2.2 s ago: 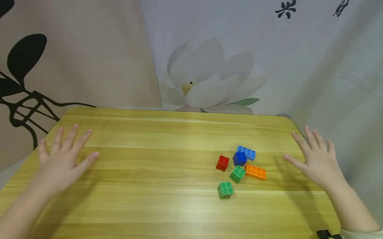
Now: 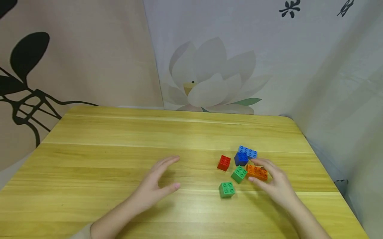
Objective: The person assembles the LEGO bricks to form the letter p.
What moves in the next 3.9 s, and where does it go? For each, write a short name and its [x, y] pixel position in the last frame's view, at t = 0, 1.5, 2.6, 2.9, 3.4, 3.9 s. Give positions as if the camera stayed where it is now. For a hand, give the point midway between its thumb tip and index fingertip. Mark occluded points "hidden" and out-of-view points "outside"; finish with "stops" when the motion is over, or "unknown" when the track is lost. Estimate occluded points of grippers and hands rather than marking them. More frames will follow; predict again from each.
green square LEGO brick: [227, 190] [227, 190] [227, 189] [226, 189] [224, 188] [219, 185]
left hand: [176, 171] [215, 188] [223, 190] [223, 189] [222, 188] [214, 185]
right hand: [247, 169] [238, 175] stops

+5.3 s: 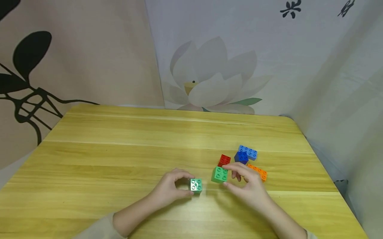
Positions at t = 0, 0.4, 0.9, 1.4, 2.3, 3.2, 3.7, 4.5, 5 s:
green square LEGO brick: [220, 175] [215, 176] [206, 178] [201, 179] [194, 181] stops
right hand: [219, 176] [214, 178] [206, 179] [199, 180] [193, 181] stops

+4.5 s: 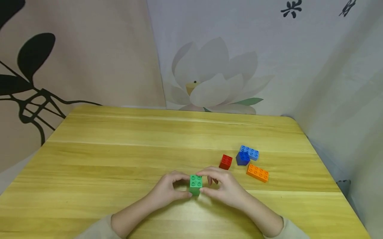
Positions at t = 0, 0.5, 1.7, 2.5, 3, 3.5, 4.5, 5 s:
right hand: [194, 182] [194, 182] [228, 175] [249, 169] [251, 168] [251, 169] [250, 171] [253, 169]

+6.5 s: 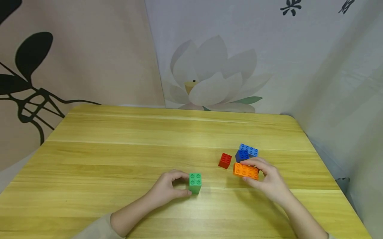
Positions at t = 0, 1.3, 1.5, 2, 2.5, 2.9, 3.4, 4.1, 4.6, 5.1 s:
orange long LEGO brick: [246, 171] [225, 168] [220, 170] [212, 173] [207, 175] [203, 176] [202, 177] [202, 177] [202, 177] hidden
right hand: [238, 170] [216, 168] [212, 170] [204, 173] [198, 176] [195, 177] stops

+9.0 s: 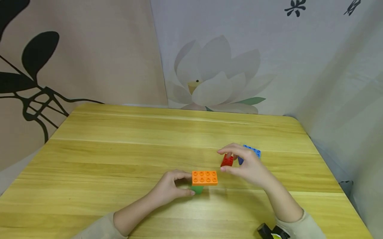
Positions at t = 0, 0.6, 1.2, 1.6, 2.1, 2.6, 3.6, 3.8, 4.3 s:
right hand: [215, 161] [222, 156] [225, 158] [224, 159] [224, 161] [224, 160] [223, 155] stops

